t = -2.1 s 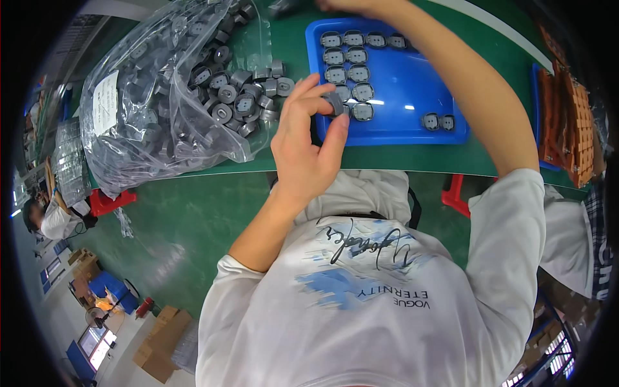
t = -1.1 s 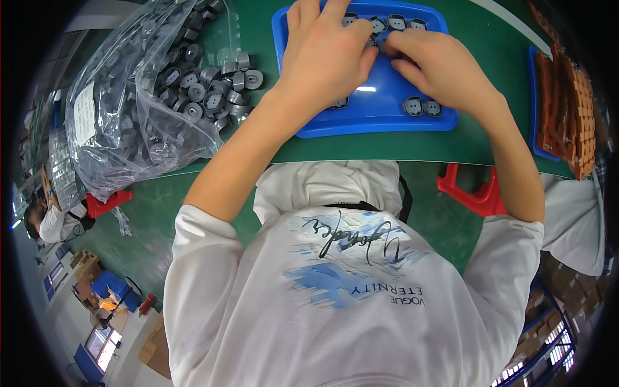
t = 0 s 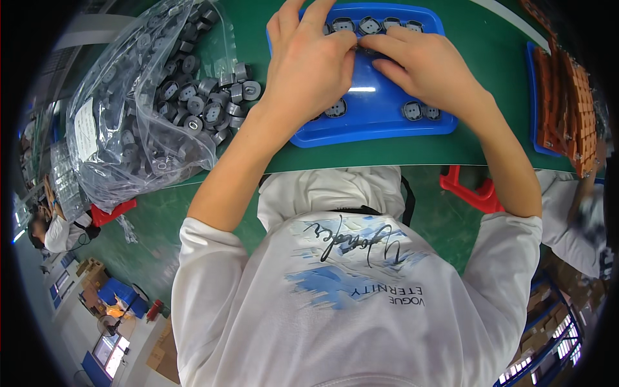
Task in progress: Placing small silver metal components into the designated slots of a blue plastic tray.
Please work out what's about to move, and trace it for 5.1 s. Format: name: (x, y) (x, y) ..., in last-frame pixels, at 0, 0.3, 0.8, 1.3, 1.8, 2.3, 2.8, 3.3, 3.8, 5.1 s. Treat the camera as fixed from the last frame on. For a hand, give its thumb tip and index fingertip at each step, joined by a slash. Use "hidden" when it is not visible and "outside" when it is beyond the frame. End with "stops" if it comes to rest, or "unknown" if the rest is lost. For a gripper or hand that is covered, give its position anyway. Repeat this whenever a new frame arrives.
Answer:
small silver-grey oval component: (355, 43) (352, 43) (353, 44) (351, 43) (358, 61) (366, 83) (363, 63) (361, 46) (353, 46) (351, 44)
small silver-grey oval component: hidden hidden hidden hidden hidden hidden (417, 126) hidden hidden (446, 32)
left hand: (349, 52)/(350, 41) (348, 50)/(345, 39) (349, 51)/(346, 39) (349, 51)/(346, 39) (355, 49)/(356, 37) (348, 109)/(353, 100) (371, 110)/(371, 89) (354, 58)/(358, 50) (342, 53)/(348, 49) (337, 25)/(340, 10)
right hand: (381, 61)/(367, 42) (386, 64)/(383, 55) (378, 55)/(378, 47) (377, 52)/(379, 45) (376, 51)/(374, 45) (385, 57)/(378, 42) (383, 92)/(389, 95) (396, 48)/(390, 31) (385, 54)/(383, 49) outside/(404, 1)

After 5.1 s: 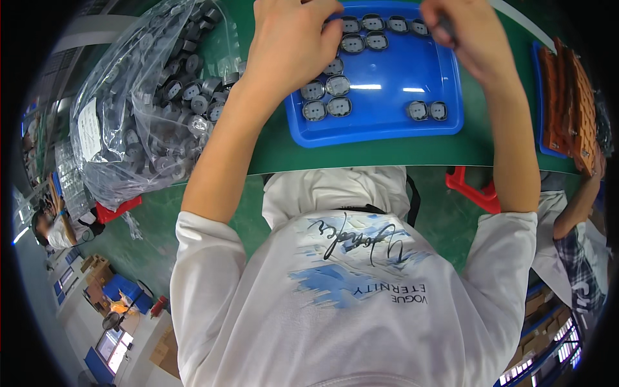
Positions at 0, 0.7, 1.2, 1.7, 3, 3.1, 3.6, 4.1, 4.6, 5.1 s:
small silver-grey oval component: (446, 29) (474, 55) (476, 56) (381, 70) (357, 62) stops
small silver-grey oval component: hidden hidden hidden hidden hidden (207, 39) (378, 102) (386, 93) (383, 86) (370, 86)
small silver-grey oval component: hidden hidden hidden hidden hidden hidden (487, 53) (486, 67) (482, 67) (392, 68)
small silver-grey oval component: hidden hidden hidden hidden hidden hidden hidden (512, 83) (499, 83) hidden
left hand: (335, 24)/(337, 9) (315, 13)/outside (310, 123)/(284, 86) (308, 122)/(296, 88) (225, 48)/(225, 37) (212, 46)/(211, 27) (367, 102)/(376, 87) (368, 98)/(382, 85) (368, 98)/(378, 89) (357, 96)/(361, 87)
right hand: outside (468, 55)/(471, 33) (470, 59)/(475, 38) (394, 84)/(394, 73) outside outside (497, 51)/(485, 40) (498, 76)/(496, 59) (483, 76)/(486, 66) (404, 81)/(401, 72)

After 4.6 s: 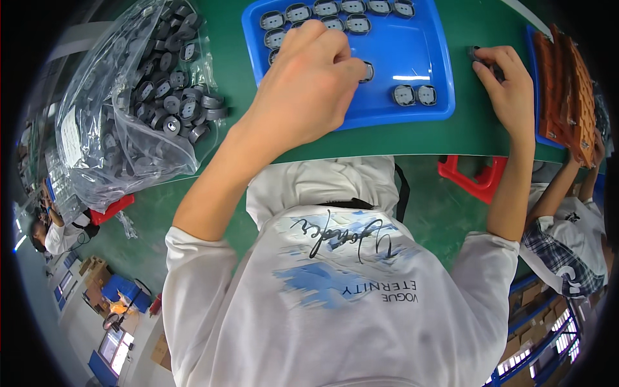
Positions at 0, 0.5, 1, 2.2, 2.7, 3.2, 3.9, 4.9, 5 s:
small silver-grey oval component: (364, 71) (350, 71) (349, 67) (337, 69) stops
small silver-grey oval component: (477, 54) (375, 52) (360, 42) stops
small silver-grey oval component: (495, 71) hidden hidden hidden (391, 88) (346, 91) hidden (341, 91) (341, 91)
small silver-grey oval component: hidden hidden hidden hidden (183, 67) (235, 111) (257, 153) (271, 83) (285, 69)
small silver-grey oval component: hidden hidden hidden (213, 113) (257, 116) (257, 116) (257, 116) hidden hidden
left hand: (350, 85)/(360, 74) (338, 82)/(341, 73) (339, 80)/(341, 69) (223, 113)/(222, 86) (192, 69)/(185, 53) (242, 112)/(229, 91) (259, 153)/(249, 135) (291, 74)/(273, 68) (299, 65)/(283, 54)
right hand: (478, 63)/(480, 53) (389, 66)/(385, 56) (365, 47)/(369, 45) (486, 55)/(490, 39) (409, 96)/(398, 64) (367, 104)/(361, 91) (278, 102)/(270, 87) (430, 29)/(423, 22) (433, 27)/(430, 11)

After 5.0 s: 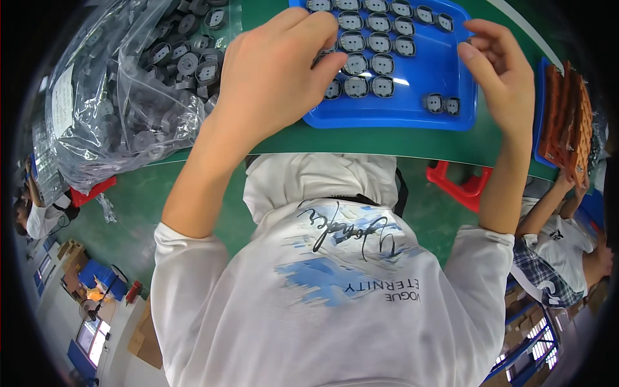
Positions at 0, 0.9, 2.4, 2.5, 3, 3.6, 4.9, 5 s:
small silver-grey oval component: (324, 55) hidden hidden hidden hidden hidden (269, 106) (269, 106)
small silver-grey oval component: hidden (497, 85) (465, 73) (464, 70) (474, 51) (477, 53) (405, 76) (405, 75)
left hand: (338, 54)/(327, 40) (343, 65)/(344, 50) (254, 4)/(240, 6) outside (281, 72)/(264, 61) (245, 84)/(246, 63) (269, 121)/(265, 108) (268, 121)/(264, 107)
right hand: (467, 46)/(465, 30) (486, 87)/(500, 74) (455, 79)/(465, 64) (454, 75)/(464, 61) (464, 54)/(473, 45) (470, 58)/(479, 49) (417, 94)/(414, 80) (417, 91)/(414, 77)

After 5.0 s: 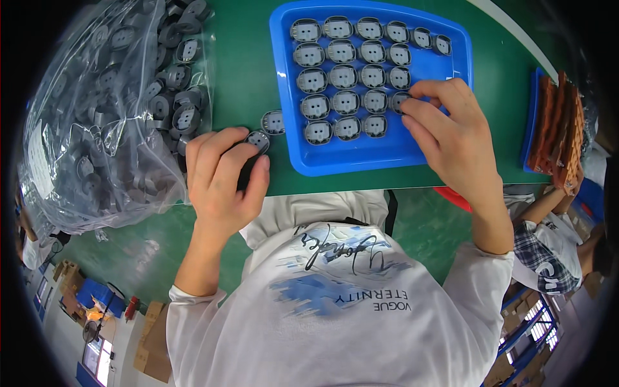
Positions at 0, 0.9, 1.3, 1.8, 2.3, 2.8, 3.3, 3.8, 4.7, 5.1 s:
small silver-grey oval component: (257, 142) (256, 140) (269, 142) (270, 142) (362, 156) (431, 77) (426, 69) (425, 55) (415, 58) (415, 58)
small silver-grey oval component: (274, 123) (237, 68) (410, 114) (402, 123) stops
small silver-grey oval component: hidden hidden hidden hidden hidden hidden hidden hidden (411, 150) (473, 140)
small silver-grey oval component: hidden hidden hidden hidden hidden hidden hidden hidden (246, 166) (248, 138)
left hand: (258, 157)/(253, 147) (268, 146)/(260, 136) (266, 152)/(276, 131) (264, 157)/(277, 128) (339, 158)/(340, 121) (289, 115)/(277, 92) (220, 98)/(215, 63) (203, 114)/(213, 78) (282, 118)/(276, 92) (238, 114)/(243, 91)
right hand: (412, 119)/(410, 106) (290, 62)/(283, 50) (424, 134)/(426, 122) (415, 137)/(416, 130) (436, 171)/(438, 122) (438, 75)/(442, 61) (432, 78)/(430, 66) (427, 67)/(425, 55) (408, 123)/(352, 75) (538, 120)/(544, 120)

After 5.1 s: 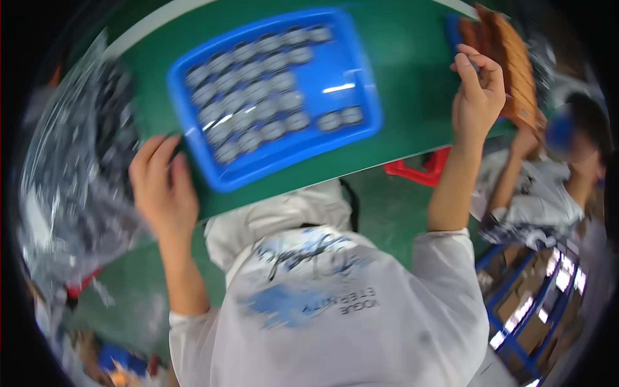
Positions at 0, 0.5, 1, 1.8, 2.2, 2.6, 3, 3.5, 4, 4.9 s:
small silver-grey oval component: (342, 100) (403, 93) (361, 51) (329, 46) stops
small silver-grey oval component: (165, 171) (174, 155) (180, 145) (171, 156) (183, 140) (257, 103) (332, 79) (400, 68) (372, 57) (329, 66)
small silver-grey oval component: hidden hidden hidden (167, 185) (167, 185) (166, 185) (184, 141) (178, 145) (312, 82) hidden
left hand: (174, 156)/(172, 137) (155, 162)/(152, 145) (182, 153)/(170, 129) (175, 172)/(165, 140) (191, 164)/(166, 133) (173, 188)/(167, 170) (178, 158)/(172, 136) (177, 159)/(169, 146) (282, 100)/(289, 86) (307, 79)/(310, 71)
right hand: (461, 59)/(468, 56) (387, 108)/(396, 103) (372, 72)/(374, 63) (336, 57)/(334, 34) (353, 88)/(348, 60) (177, 138)/(166, 130) (402, 57)/(417, 59) (401, 82)/(403, 69) (383, 71)/(384, 57) (344, 78)/(340, 68)

